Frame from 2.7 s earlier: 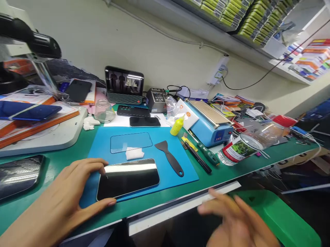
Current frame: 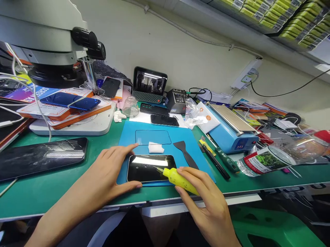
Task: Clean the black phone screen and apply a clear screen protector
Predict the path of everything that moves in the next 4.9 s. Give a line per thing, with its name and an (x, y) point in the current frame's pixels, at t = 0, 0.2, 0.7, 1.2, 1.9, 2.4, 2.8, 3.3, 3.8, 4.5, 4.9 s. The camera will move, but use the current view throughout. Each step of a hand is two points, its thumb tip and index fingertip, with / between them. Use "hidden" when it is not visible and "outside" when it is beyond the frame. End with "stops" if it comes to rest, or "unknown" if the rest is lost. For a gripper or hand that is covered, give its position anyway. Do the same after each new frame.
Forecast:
yellow squeeze bottle: (180, 180) (187, 181) (195, 182) (213, 174) (200, 137) stops
small white cleaning cloth: (156, 148) (156, 148) (156, 148) (156, 148) (156, 148) (155, 148) (165, 146) (168, 165) (166, 163) (161, 172) (155, 166)
right hand: (182, 186)/(178, 171) (187, 185)/(183, 171) (195, 184)/(192, 171) (215, 177)/(215, 161) (198, 137)/(204, 132) (164, 151)/(155, 146) (171, 144)/(167, 145) (180, 184)/(172, 164) (168, 189)/(163, 165) (165, 198)/(158, 176) (159, 190)/(152, 169)

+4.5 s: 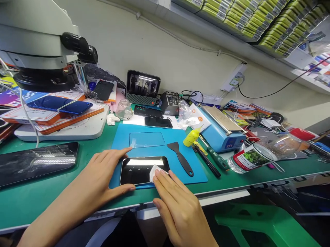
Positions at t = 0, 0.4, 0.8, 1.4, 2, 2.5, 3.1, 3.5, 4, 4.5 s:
small white cleaning cloth: (155, 173) (148, 167) (145, 158) (139, 158) (130, 158) (123, 163) (122, 163) (122, 177) (134, 175) (128, 175)
left hand: (133, 182)/(131, 149) (133, 183)/(131, 150) (132, 183)/(131, 150) (132, 183)/(130, 150) (126, 178)/(131, 150) (122, 178)/(132, 151) (120, 177)/(131, 149) (125, 178)/(133, 150) (131, 182)/(133, 149) (125, 179)/(132, 150)
right hand: (158, 199)/(151, 177) (151, 191)/(145, 171) (148, 176)/(142, 160) (141, 176)/(135, 159) (130, 177)/(126, 159) (123, 184)/(118, 167) (123, 183)/(117, 165) (127, 199)/(119, 180) (139, 199)/(131, 180) (129, 202)/(124, 180)

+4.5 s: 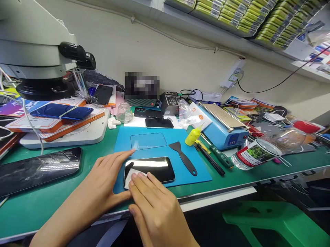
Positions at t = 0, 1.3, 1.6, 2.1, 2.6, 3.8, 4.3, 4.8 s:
small white cleaning cloth: (130, 178) (163, 159) (166, 172) (166, 171) (130, 162) (137, 176) (146, 168) (162, 163)
left hand: (128, 182)/(133, 152) (137, 184)/(134, 152) (135, 182)/(133, 152) (134, 182)/(133, 151) (130, 180)/(134, 153) (133, 184)/(134, 152) stops
right hand: (133, 204)/(127, 183) (167, 175)/(160, 158) (172, 196)/(164, 174) (171, 193)/(165, 171) (131, 183)/(126, 164) (143, 197)/(134, 178) (152, 187)/(145, 170) (166, 181)/(161, 163)

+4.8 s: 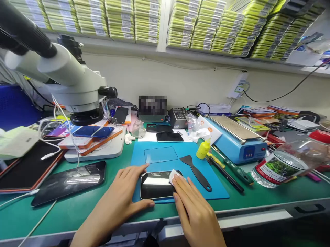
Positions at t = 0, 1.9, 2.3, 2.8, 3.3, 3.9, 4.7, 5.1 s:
small white cleaning cloth: (173, 176) (171, 182) (166, 189) (159, 190) (147, 191) (138, 189) (145, 190) (198, 186)
left hand: (148, 198)/(148, 166) (145, 198)/(148, 166) (146, 196)/(148, 165) (147, 195)/(149, 166) (145, 195)/(149, 166) (140, 194)/(148, 165) (146, 196)/(149, 166) (141, 175)/(142, 161)
right hand: (178, 194)/(172, 176) (175, 197)/(168, 185) (170, 208)/(163, 195) (163, 213)/(156, 195) (152, 213)/(144, 194) (143, 209)/(134, 193) (156, 202)/(141, 193) (207, 180)/(199, 174)

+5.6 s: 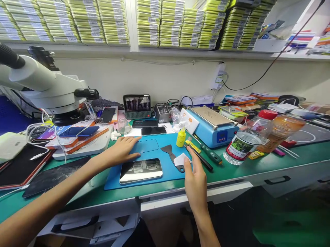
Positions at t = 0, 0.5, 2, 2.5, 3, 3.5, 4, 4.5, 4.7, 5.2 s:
clear screen protector with black border: (144, 146) (144, 144) (142, 186) (143, 169) stops
left hand: (140, 152)/(142, 138) (143, 151)/(145, 135) (114, 161)/(135, 175) (121, 188)/(121, 154) (125, 178)/(127, 157) (125, 180)/(126, 158) (125, 182)/(126, 158) (125, 179)/(125, 159) stops
right hand: (186, 157)/(188, 146) (187, 158)/(188, 148) (150, 199)/(154, 159) (149, 178)/(155, 151) (148, 169)/(154, 152) (149, 171)/(154, 155) stops

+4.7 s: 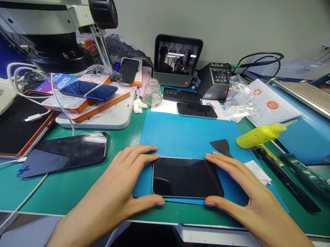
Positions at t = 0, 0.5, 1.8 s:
left hand: (163, 198)/(160, 159) (163, 195)/(160, 160) (157, 194)/(157, 158)
right hand: (206, 190)/(207, 156) (205, 190)/(205, 156) (201, 196)/(204, 159)

